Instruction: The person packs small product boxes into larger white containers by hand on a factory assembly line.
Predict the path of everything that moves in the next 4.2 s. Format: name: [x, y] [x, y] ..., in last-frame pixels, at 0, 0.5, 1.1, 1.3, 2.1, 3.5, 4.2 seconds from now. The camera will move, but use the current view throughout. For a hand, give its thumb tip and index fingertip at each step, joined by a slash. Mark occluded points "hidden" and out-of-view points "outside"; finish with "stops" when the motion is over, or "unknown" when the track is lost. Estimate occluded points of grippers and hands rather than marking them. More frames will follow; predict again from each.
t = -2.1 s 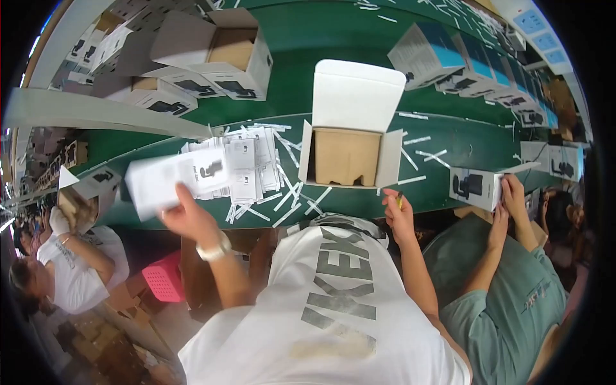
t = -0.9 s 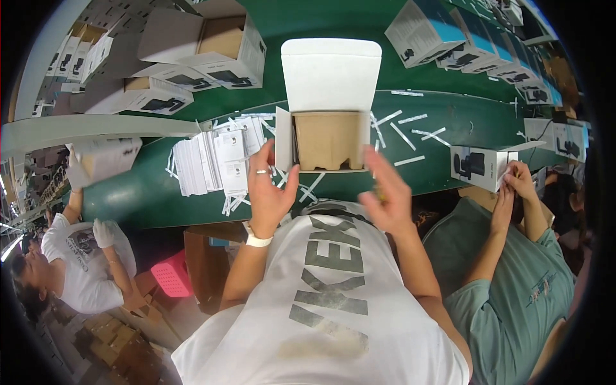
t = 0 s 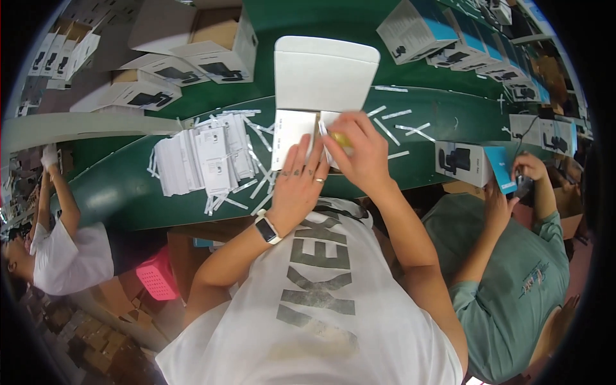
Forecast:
white product box with blue lid: [316, 140] [302, 156] [285, 176] [279, 175] [250, 172] [369, 12] [365, 21]
white product box with blue lid: [223, 44] [223, 44] [223, 44] [223, 44] [223, 44] [213, 43] [331, 156]
small yellow-handled tool: [340, 140] [372, 78] [278, 212] [337, 142] [277, 228] [388, 30] hidden
left hand: [318, 174]/[326, 149] [294, 212]/[306, 182] [261, 236]/[265, 205] [254, 234]/[248, 200] [222, 216]/[212, 190] [174, 66]/[173, 29] [151, 206]/[145, 196]
right hand: [327, 139]/[335, 132] [320, 61]/[358, 47] [266, 227]/[267, 210] [327, 148]/[330, 104] [272, 212]/[262, 204] [360, 15]/[401, 1] [438, 175]/[453, 154]

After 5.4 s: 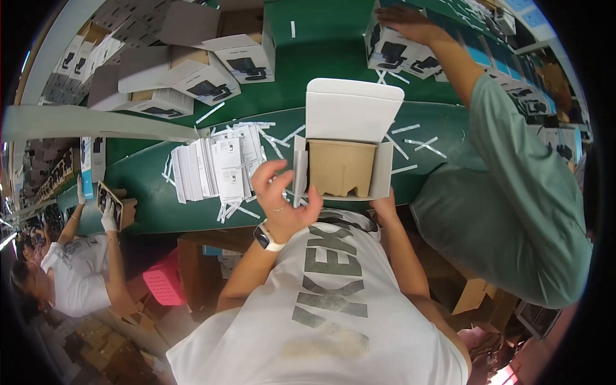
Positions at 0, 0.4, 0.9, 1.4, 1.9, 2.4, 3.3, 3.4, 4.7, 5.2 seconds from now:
white product box with blue lid: [342, 167] [334, 172] [319, 170] [298, 176] [296, 172] [282, 175] [290, 182] [291, 186] [243, 174] [237, 185]
small yellow-handled tool: hidden hidden hidden hidden [351, 188] [321, 195] [372, 88] [357, 91] [265, 220] [244, 244]
white instruction manual: [299, 173] [298, 176] [284, 174] [264, 174] hidden hidden hidden hidden hidden hidden
left hand: [309, 184]/[295, 172] [303, 183]/[290, 165] [283, 200]/[280, 182] [272, 210]/[267, 189] [289, 204]/[300, 178] [277, 204]/[284, 183] [297, 225]/[311, 202] [297, 228]/[310, 203] [221, 204]/[216, 193] [224, 217]/[226, 193]
right hand: [370, 179]/[367, 177] [344, 213]/[349, 183] [330, 208]/[332, 180] [310, 212]/[310, 187] [339, 180]/[346, 173] [304, 192]/[314, 184] [360, 51]/[365, 62] [361, 57]/[347, 74] [258, 208]/[255, 197] [254, 230]/[237, 210]

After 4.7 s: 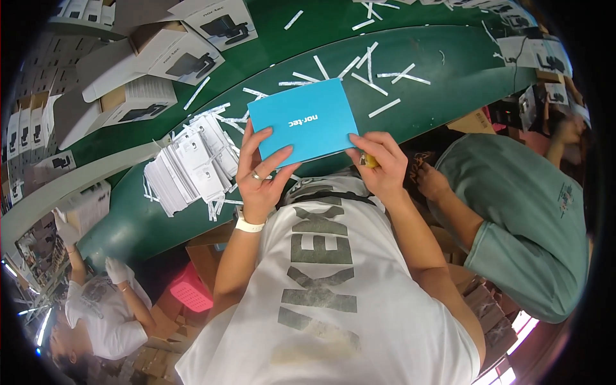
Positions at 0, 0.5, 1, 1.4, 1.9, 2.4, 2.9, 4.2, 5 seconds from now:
white product box with blue lid: [303, 123] [306, 136] [394, 123] [440, 132] hidden outside outside hidden hidden
white product box with blue lid: [178, 54] [178, 54] [178, 54] [178, 54] outside [291, 82] [335, 61] [331, 85] [331, 85]
small yellow-handled tool: [369, 161] [359, 199] [490, 162] [535, 168] [493, 123] [425, 76] hidden [394, 165] [461, 144]
white instruction manual: hidden hidden hidden hidden hidden hidden hidden [202, 273] [221, 133]
left hand: [298, 165]/[294, 149] [313, 178]/[324, 136] [437, 195]/[473, 127] [483, 229]/[540, 166] unknown
right hand: [349, 151]/[350, 135] [359, 179]/[344, 156] [450, 190]/[470, 112] [507, 201]/[529, 125] unknown

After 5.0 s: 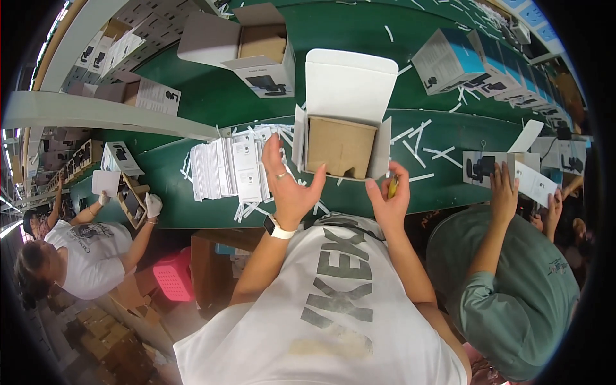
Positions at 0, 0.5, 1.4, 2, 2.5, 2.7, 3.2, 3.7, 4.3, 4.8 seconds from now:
white product box with blue lid: [341, 147] [338, 155] [349, 151] [351, 153] [334, 161] [335, 165] [317, 158] [303, 157] [298, 167] [292, 157]
small yellow-handled tool: [393, 187] [396, 170] [401, 138] [329, 143] [390, 89] [363, 158] [339, 167] [352, 191] [330, 217] [332, 170]
white tape backing strip: hidden hidden hidden hidden hidden [336, 185] [316, 182] [338, 180] [314, 178] [295, 177]
left hand: [313, 159]/[280, 131] [297, 160]/[262, 129] [349, 184]/[358, 159] [351, 194]/[358, 177] [342, 202]/[349, 171] [340, 210]/[338, 170] [313, 201]/[313, 170] [304, 186]/[296, 158] [305, 196]/[304, 156] [293, 184]/[295, 148]
right hand: [367, 180]/[382, 165] [354, 171]/[369, 151] [392, 132]/[396, 130] [319, 146]/[330, 139] [397, 50]/[376, 66] [345, 160]/[351, 155] [334, 178]/[335, 160] [337, 191]/[340, 165] [336, 209]/[323, 186] [307, 186]/[311, 143]

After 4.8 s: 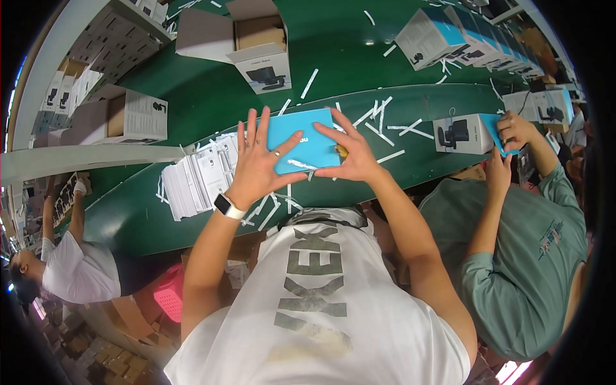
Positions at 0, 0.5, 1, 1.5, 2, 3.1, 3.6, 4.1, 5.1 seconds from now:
white product box with blue lid: [302, 142] [309, 115] [380, 50] [385, 40] stops
white product box with blue lid: [135, 116] [135, 116] [139, 113] [178, 89] [301, 143] [285, 154] [285, 154] [290, 153] [293, 151]
small yellow-handled tool: [342, 151] [350, 121] [393, 67] hidden hidden hidden [364, 191] [348, 150] [269, 144]
white tape backing strip: [302, 166] [310, 128] hidden hidden hidden hidden hidden hidden hidden
left hand: [302, 172]/[302, 132] [269, 152]/[287, 120] [140, 116]/[130, 110] [183, 95]/[176, 80] [298, 183]/[300, 173] [237, 181]/[227, 178] [248, 177]/[226, 162] [296, 184]/[301, 158] [299, 187]/[303, 170]
right hand: [318, 173]/[316, 127] [326, 139]/[324, 93] [387, 60]/[393, 60] [358, 183]/[359, 188] [357, 152]/[358, 151] [334, 186]/[339, 182] [339, 186]/[339, 161] [334, 145]/[334, 138] [261, 145]/[269, 138]

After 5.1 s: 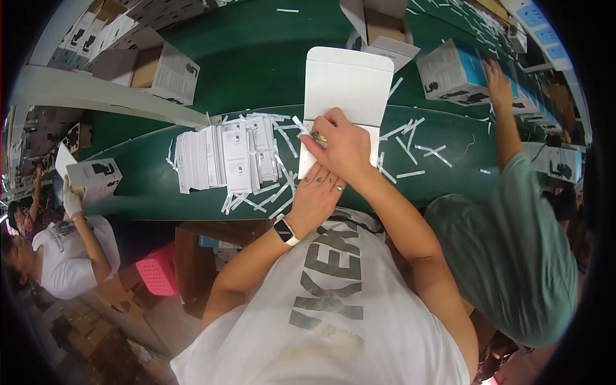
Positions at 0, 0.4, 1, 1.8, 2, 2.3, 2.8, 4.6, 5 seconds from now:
white product box with blue lid: [339, 151] [331, 156] [342, 168] [346, 161] [346, 158] [346, 161] [347, 163] [481, 85] [481, 85]
white product box with blue lid: [166, 73] [166, 73] [166, 73] [166, 73] [166, 73] [166, 73] [166, 73] [322, 103] [368, 154]
small yellow-handled tool: [319, 139] [398, 118] [351, 171] [415, 165] [387, 192] [384, 198] [377, 205] hidden hidden
left hand: [335, 188]/[344, 172] [332, 192]/[343, 164] [328, 199]/[333, 173] [326, 190]/[326, 155] [328, 184]/[335, 169] [328, 190]/[334, 170] [356, 192]/[361, 155] [308, 126]/[310, 112] [383, 266]/[386, 259]
right hand: [309, 137]/[319, 132] [403, 93]/[389, 100] [339, 176]/[345, 169] [392, 170]/[408, 140] [370, 188]/[377, 168] [373, 191]/[377, 173] [372, 198]/[370, 178] [398, 183]/[393, 181] [451, 169]/[446, 154]

